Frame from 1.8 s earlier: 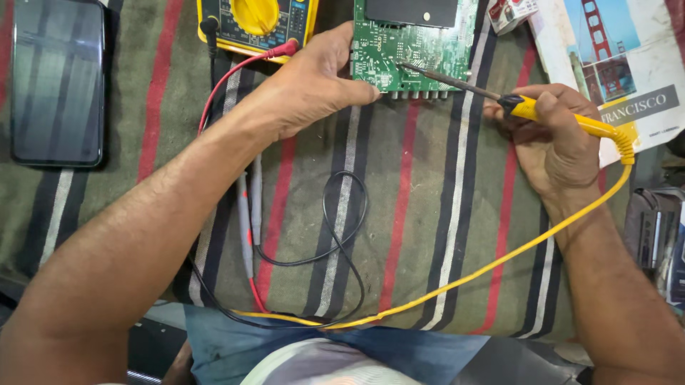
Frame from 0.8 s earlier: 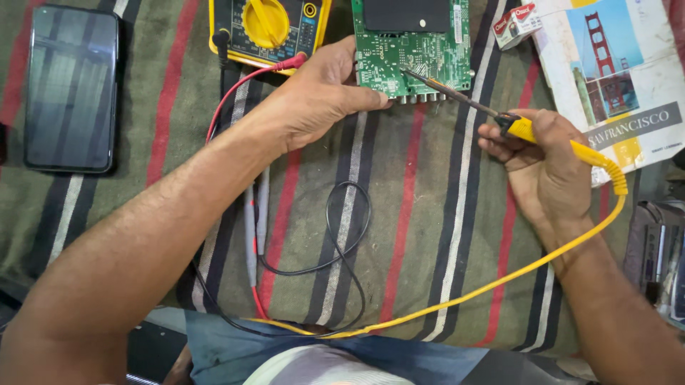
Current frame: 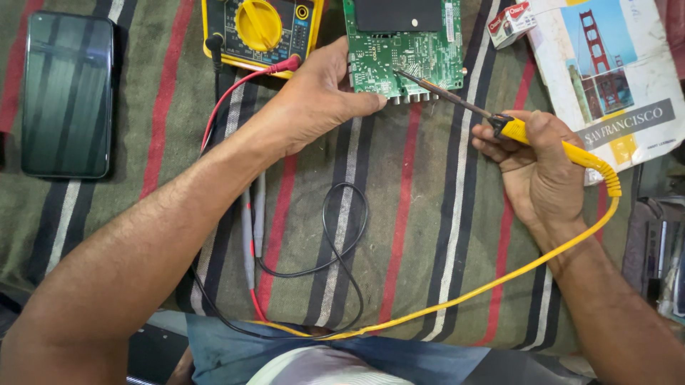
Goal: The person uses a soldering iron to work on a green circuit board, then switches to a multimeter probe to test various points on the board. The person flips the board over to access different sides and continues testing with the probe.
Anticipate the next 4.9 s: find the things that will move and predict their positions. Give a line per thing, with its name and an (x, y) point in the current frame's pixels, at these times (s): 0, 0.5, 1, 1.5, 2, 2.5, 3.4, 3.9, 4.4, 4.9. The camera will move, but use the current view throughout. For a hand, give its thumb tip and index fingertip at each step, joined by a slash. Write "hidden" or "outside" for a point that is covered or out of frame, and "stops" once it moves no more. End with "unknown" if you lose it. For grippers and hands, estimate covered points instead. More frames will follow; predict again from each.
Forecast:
green circuit board: (404, 43) (406, 44) (405, 44) (404, 43) (406, 44) (406, 44) (410, 43) (405, 42) (404, 42) (412, 73)
yellow soldering iron: (513, 128) (515, 130) (515, 130) (514, 128) (518, 130) (517, 130) (521, 131) (518, 130) (515, 129) (538, 135)
left hand: (383, 100)/(393, 58) (386, 102)/(395, 56) (385, 104)/(391, 59) (387, 102)/(391, 61) (390, 103)/(393, 63) (390, 101)/(393, 63) (388, 102)/(393, 55) (389, 98)/(395, 59) (388, 98)/(393, 62) (381, 122)/(399, 90)
right hand: (543, 118)/(508, 123) (547, 117)/(514, 123) (545, 118)/(511, 125) (544, 116)/(511, 123) (550, 116)/(514, 124) (549, 116)/(515, 124) (548, 122)/(517, 127) (547, 116)/(512, 125) (543, 120)/(510, 119) (560, 131)/(538, 130)

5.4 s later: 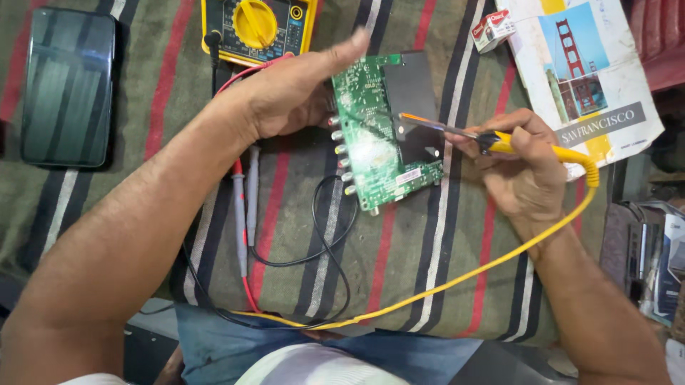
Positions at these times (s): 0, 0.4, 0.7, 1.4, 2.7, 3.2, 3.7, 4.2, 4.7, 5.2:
green circuit board: (387, 128) (391, 108) (397, 102) (396, 99) (390, 90) (386, 89) (384, 93) (379, 98) (372, 102) (372, 102)
yellow soldering iron: (501, 142) (496, 134) (493, 129) (492, 129) (471, 152) (468, 152) (467, 153) (469, 152) (469, 152) (475, 154)
left hand: (359, 41)/(379, 87) (332, 11)/(386, 57) (344, 48)/(372, 60) (353, 66)/(369, 64) (355, 58)/(365, 56) (353, 56)/(370, 50) (355, 63)/(371, 53) (357, 71)/(372, 50) (355, 67)/(369, 50) (352, 74)/(371, 55)
right hand: (522, 137)/(498, 128) (522, 123)/(493, 130) (518, 122)/(493, 125) (517, 120)/(493, 120) (477, 161)/(472, 136) (473, 162)/(470, 137) (479, 160)/(469, 138) (480, 157)/(470, 136) (480, 158)/(470, 138) (490, 156)/(476, 138)

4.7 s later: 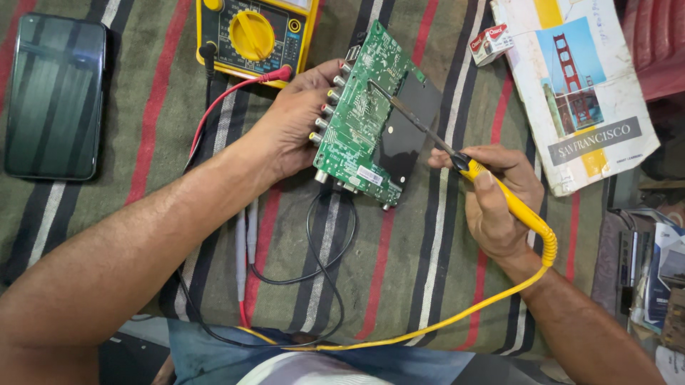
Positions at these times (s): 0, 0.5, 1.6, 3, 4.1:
left hand: (358, 83)/(372, 66) (355, 90)/(373, 71) (356, 89)/(372, 67) (355, 86)/(369, 72) (350, 57)/(367, 77)
right hand: (484, 176)/(473, 155) (494, 174)/(480, 155) (468, 179)/(464, 164) (479, 182)/(474, 163) (481, 181)/(478, 166)

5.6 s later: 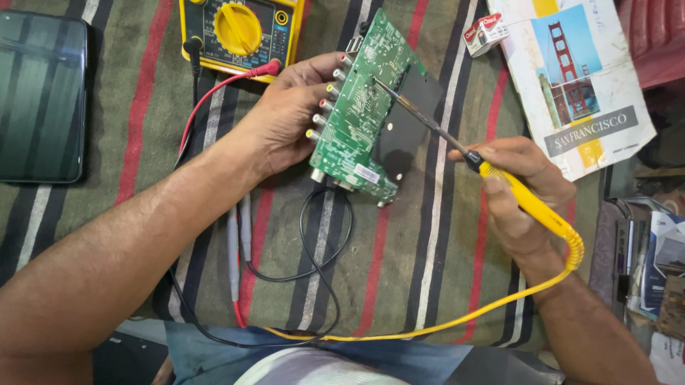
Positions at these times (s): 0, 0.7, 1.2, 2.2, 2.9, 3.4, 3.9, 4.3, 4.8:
green circuit board: (372, 113) (364, 116) (363, 121) (362, 123) (362, 122) (360, 127) stops
yellow soldering iron: (486, 169) (463, 186) (470, 185) (464, 186) (473, 177) (468, 181) (470, 182) (480, 181) (483, 179)
right hand: (489, 174)/(484, 160) (462, 190)/(465, 174) (469, 188)/(472, 172) (461, 192)/(463, 174) (472, 179)/(472, 165) (467, 181)/(468, 169) (472, 186)/(471, 168) (481, 177)/(479, 167) (488, 179)/(483, 169)

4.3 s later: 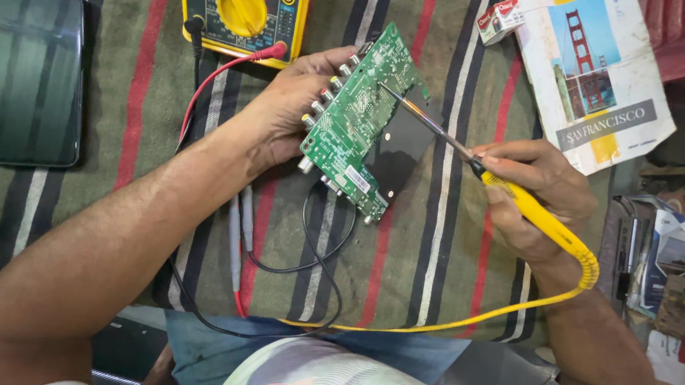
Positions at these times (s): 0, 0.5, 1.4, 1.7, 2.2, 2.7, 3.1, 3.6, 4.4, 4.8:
yellow soldering iron: (487, 176) (490, 175) (494, 172) (491, 174) (483, 183) (485, 182) (473, 189) (476, 189) (477, 189) (490, 188)
left hand: (360, 88)/(383, 55) (363, 82)/(387, 55) (360, 100)/(389, 61) (364, 91)/(386, 59) (363, 88)/(386, 58) (369, 83)/(392, 61) (367, 85)/(389, 60) (343, 70)/(373, 53) (351, 66)/(382, 52) (353, 65)/(387, 58)
right hand: (489, 172)/(487, 162) (495, 175)/(490, 164) (498, 174)/(492, 160) (495, 174)/(490, 160) (485, 183)/(485, 169) (488, 181)/(487, 165) (474, 188)/(475, 172) (476, 191)/(479, 175) (475, 194)/(477, 176) (491, 190)/(492, 173)

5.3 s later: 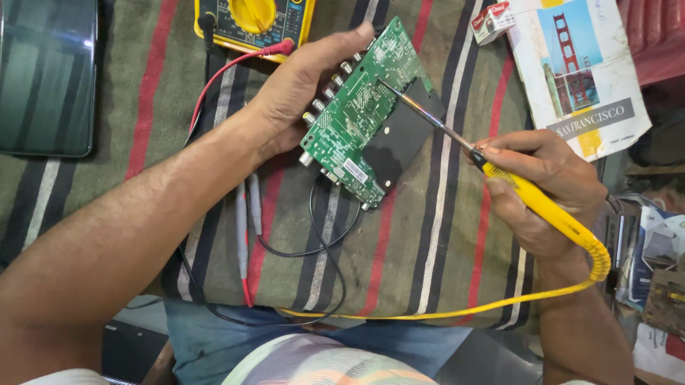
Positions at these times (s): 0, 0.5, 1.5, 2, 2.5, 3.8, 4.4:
green circuit board: (370, 114) (369, 117) (386, 118) (394, 89) (410, 85) stops
yellow soldering iron: (489, 169) (516, 157) (542, 98) (516, 181) (474, 175) (472, 175) (481, 174)
left hand: (361, 31)/(383, 59) (359, 43)/(382, 58) (362, 45)/(386, 65) (350, 21)/(372, 46) (352, 35)/(379, 49) (357, 37)/(383, 47) (356, 35)/(381, 53)
right hand: (488, 173)/(490, 154) (527, 157)/(515, 137) (526, 93)/(532, 82) (520, 179)/(531, 178) (476, 168)/(487, 165) (469, 175)/(484, 168) (486, 172)/(494, 166)

